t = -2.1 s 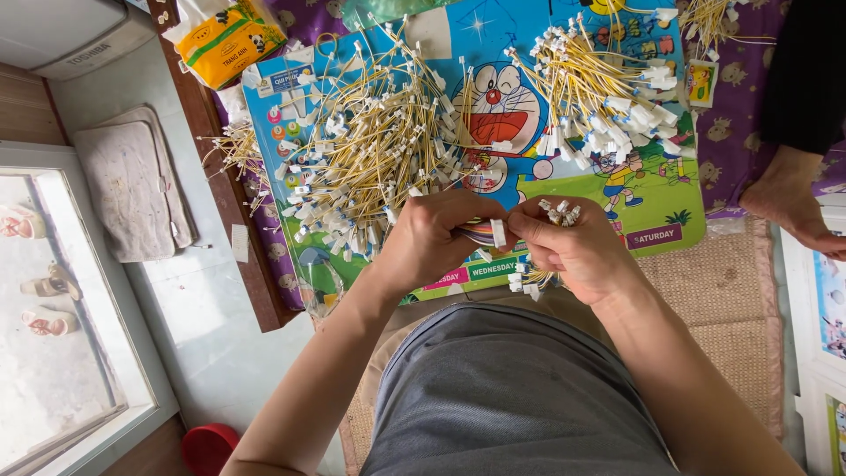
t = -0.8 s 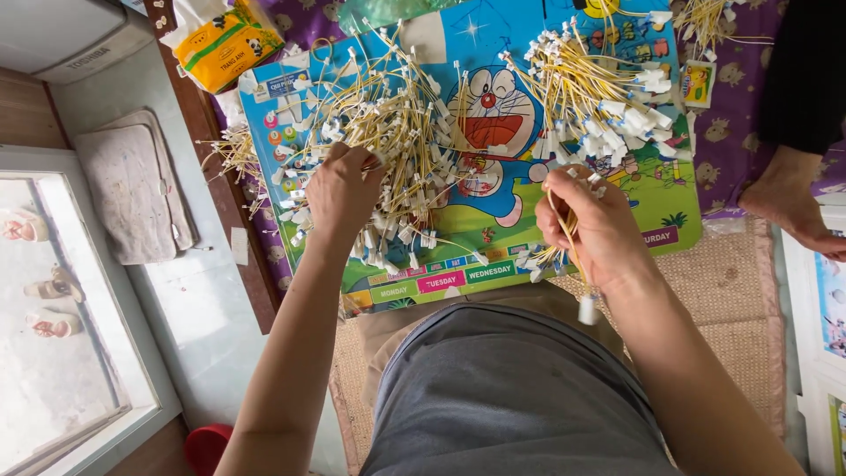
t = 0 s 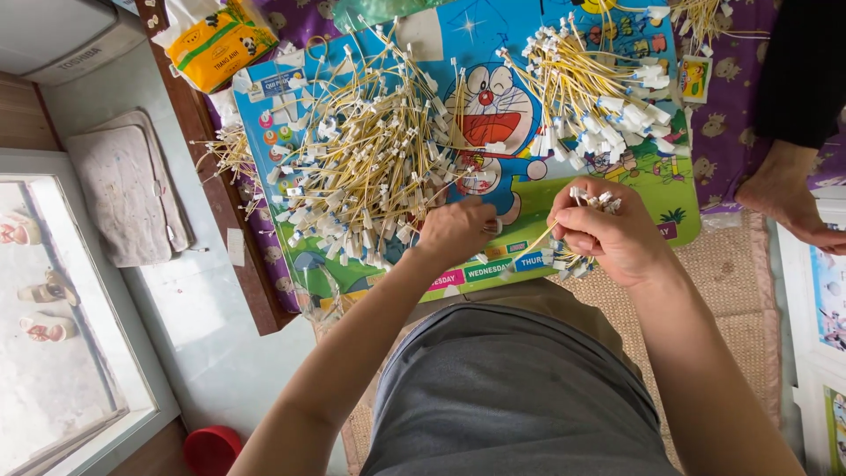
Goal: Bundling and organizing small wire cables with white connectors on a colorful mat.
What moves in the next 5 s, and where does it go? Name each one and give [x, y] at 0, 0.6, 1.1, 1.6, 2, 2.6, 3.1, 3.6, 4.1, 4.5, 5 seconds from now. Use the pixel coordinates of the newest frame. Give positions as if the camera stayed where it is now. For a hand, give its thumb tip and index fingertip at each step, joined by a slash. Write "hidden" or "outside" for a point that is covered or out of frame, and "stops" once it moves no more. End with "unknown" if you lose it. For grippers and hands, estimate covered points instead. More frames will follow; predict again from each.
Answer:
bundle of yellow wires with white connectors: [582, 234] [578, 237] [542, 240] [547, 239] [544, 241] [544, 236] [597, 218] [557, 230] [588, 231] [569, 238] [538, 231]
multicolored wire harness with white plugs: hidden hidden [490, 205] [484, 208] [481, 219] [481, 218] [456, 211] [430, 203] [452, 201] [467, 200] [484, 199]
yellow wire with white connectors: [531, 246] [515, 237] [499, 237] [497, 236] [496, 244] [492, 242] [609, 178] hidden hidden hidden hidden
yellow wire with white connectors: hidden hidden hidden hidden hidden hidden hidden [485, 196] [497, 234] [499, 237] hidden
left hand: [490, 231]/[491, 226] [468, 207]/[474, 206] [491, 210]/[497, 197] [490, 220]/[497, 203] [488, 224]/[497, 206] [496, 222]/[506, 204] [431, 233]/[431, 234] [463, 201]/[463, 189] [464, 205]/[472, 198] [473, 200]/[476, 192] [495, 205]/[497, 195]
right hand: [557, 217]/[554, 215] [556, 216]/[547, 212] [513, 208]/[504, 213] [518, 212]/[509, 193] [503, 215]/[498, 226] [506, 211]/[494, 214] [621, 133]/[605, 161] [537, 179]/[516, 177] [564, 213]/[553, 213] [537, 219]/[524, 215] [508, 200]/[504, 200]

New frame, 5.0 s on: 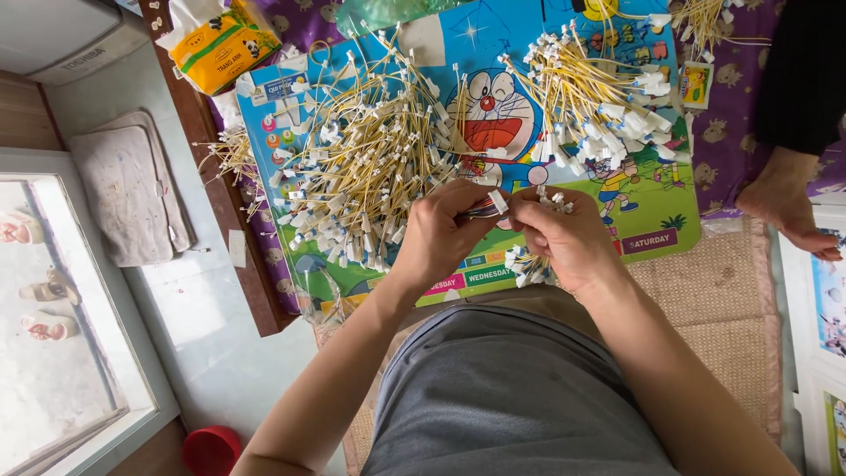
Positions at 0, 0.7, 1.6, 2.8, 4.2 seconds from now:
bundle of yellow wires with white connectors: [539, 238] [543, 245] [561, 234] [572, 257] [542, 254]
multicolored wire harness with white plugs: [486, 206] [481, 226] hidden hidden [481, 233]
left hand: [497, 212]/[499, 202] [492, 226]/[501, 213] [407, 173]/[391, 171] [466, 238]/[474, 234] [483, 233]/[497, 218]
right hand: [510, 208]/[506, 207] [508, 218]/[498, 223] [552, 181]/[536, 197] [538, 238]/[528, 236] [508, 225]/[499, 228]

